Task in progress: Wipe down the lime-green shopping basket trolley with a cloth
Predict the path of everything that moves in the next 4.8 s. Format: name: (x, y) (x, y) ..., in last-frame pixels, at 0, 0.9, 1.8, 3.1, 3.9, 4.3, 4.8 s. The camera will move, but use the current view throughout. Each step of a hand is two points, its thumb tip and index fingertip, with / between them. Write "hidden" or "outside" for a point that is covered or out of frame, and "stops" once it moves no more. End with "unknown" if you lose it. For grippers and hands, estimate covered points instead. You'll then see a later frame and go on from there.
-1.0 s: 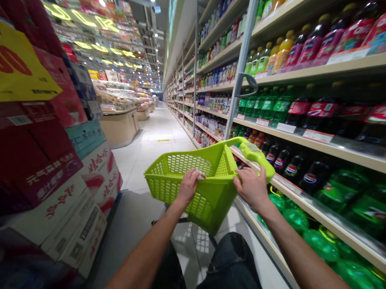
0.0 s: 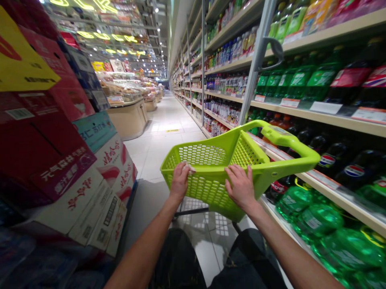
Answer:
small whitish patterned cloth: (191, 169) (199, 170) (270, 164) (241, 182) (180, 174) (181, 180) (204, 175)
left hand: (184, 173)/(189, 169) (192, 174)/(198, 169) (195, 182)/(195, 166) (198, 187)/(202, 169) (168, 182)/(177, 169) (168, 182)/(176, 171) (176, 181)/(184, 168)
right hand: (228, 179)/(224, 169) (231, 178)/(226, 168) (266, 176)/(255, 169) (243, 186)/(234, 182) (177, 185)/(172, 182) (180, 192)/(175, 190) (206, 186)/(199, 183)

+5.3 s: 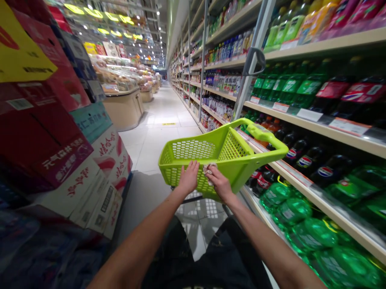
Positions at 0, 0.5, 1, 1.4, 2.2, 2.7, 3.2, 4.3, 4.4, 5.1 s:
small whitish patterned cloth: (209, 170) (218, 176) (225, 181) (245, 175) (259, 164) (222, 160) (232, 158) (235, 148) (239, 148) (253, 143)
left hand: (192, 176)/(198, 163) (191, 175)/(197, 160) (203, 175)/(207, 159) (203, 175)/(207, 160) (202, 175)/(207, 160) (202, 174)/(207, 159) (202, 175)/(208, 160) (202, 176)/(207, 160) (202, 176)/(207, 159) (206, 176)/(210, 159)
right hand: (210, 179)/(204, 175) (219, 182)/(212, 180) (229, 184)/(221, 181) (250, 178)/(243, 172) (262, 168)/(257, 159) (226, 163)/(221, 162) (239, 156)/(229, 149) (238, 154)/(232, 151) (241, 152)/(235, 151) (255, 151)/(250, 149)

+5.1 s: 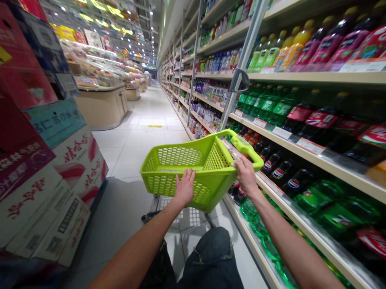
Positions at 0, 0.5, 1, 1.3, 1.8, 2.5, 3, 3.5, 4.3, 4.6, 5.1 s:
lime-green shopping basket trolley: (195, 170) (195, 170) (196, 169) (196, 168) (197, 169) (197, 169) (198, 168) (197, 166) (200, 165) (203, 162) (206, 163)
small whitish patterned cloth: (236, 158) (235, 160) (236, 163) (212, 170) (211, 170) (235, 164) (231, 165) (215, 165) (203, 167) (197, 169) (184, 173)
left hand: (189, 189)/(194, 171) (189, 190)/(193, 171) (189, 189)/(195, 171) (192, 189)/(196, 170) (193, 189)/(197, 171) (180, 186)/(182, 170) (179, 187)/(181, 170) (182, 186)/(184, 171) (171, 189)/(171, 172) (172, 190)/(172, 173) (171, 193)/(170, 176)
right hand: (237, 166)/(233, 163) (236, 168)/(231, 163) (244, 169)/(237, 163) (219, 175)/(212, 169) (217, 174)/(211, 167) (236, 169)/(232, 161) (232, 170)/(227, 162) (217, 168)/(212, 163) (209, 171)/(202, 167) (201, 176)/(195, 169) (191, 177)/(183, 171)

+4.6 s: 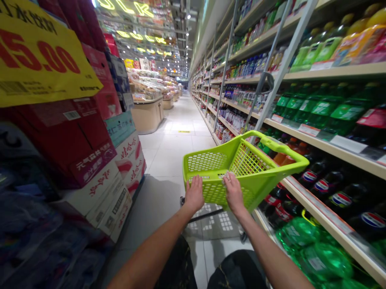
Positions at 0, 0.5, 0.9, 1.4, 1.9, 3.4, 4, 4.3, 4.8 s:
lime-green shopping basket trolley: (234, 170) (237, 172) (234, 173) (238, 175) stops
small whitish patterned cloth: (226, 177) (213, 180) (214, 181) (199, 181) (194, 180) (196, 178) (192, 178) (218, 181) (217, 183)
left hand: (201, 195)/(201, 178) (199, 198)/(199, 180) (215, 192)/(214, 172) (200, 183)/(201, 178) (194, 182)/(197, 177) (195, 179)/(197, 169) (189, 182)/(193, 176) (216, 184)/(220, 179) (212, 184)/(218, 181)
right hand: (231, 185)/(224, 177) (220, 185)/(212, 177) (214, 185)/(214, 168) (224, 183)/(220, 177) (225, 186)/(220, 175) stops

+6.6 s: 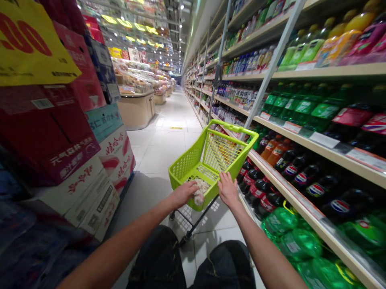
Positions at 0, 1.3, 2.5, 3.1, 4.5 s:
left hand: (195, 193)/(201, 191) (189, 190)/(194, 187) (189, 184)/(194, 180) (201, 188)/(204, 186) (194, 184)/(197, 183)

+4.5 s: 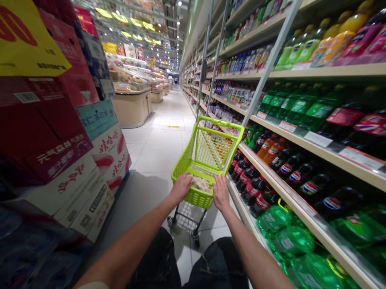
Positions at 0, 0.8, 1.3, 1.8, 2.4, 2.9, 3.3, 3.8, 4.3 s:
lime-green shopping basket trolley: (205, 164) (206, 163) (207, 163) (208, 164) (201, 165) (194, 165) (191, 163) (197, 167) (202, 170)
small whitish patterned cloth: (200, 184) (206, 186) (200, 184) (212, 189) (212, 193) (211, 192) (206, 189) (217, 183) (188, 156)
left hand: (190, 182)/(193, 181) (207, 192)/(209, 191) (189, 187)/(190, 184) (212, 200)/(214, 197) (204, 194)/(208, 195) (208, 198)/(210, 199) (208, 194)/(208, 192) (211, 181)/(210, 181) (188, 158)/(189, 157)
right hand: (215, 183)/(214, 176) (217, 183)/(216, 176) (213, 188)/(216, 181) (237, 187)/(241, 179) (228, 190)/(229, 181) (221, 192)/(220, 181) (225, 193)/(221, 179) (234, 186)/(234, 177) (231, 188)/(230, 182)

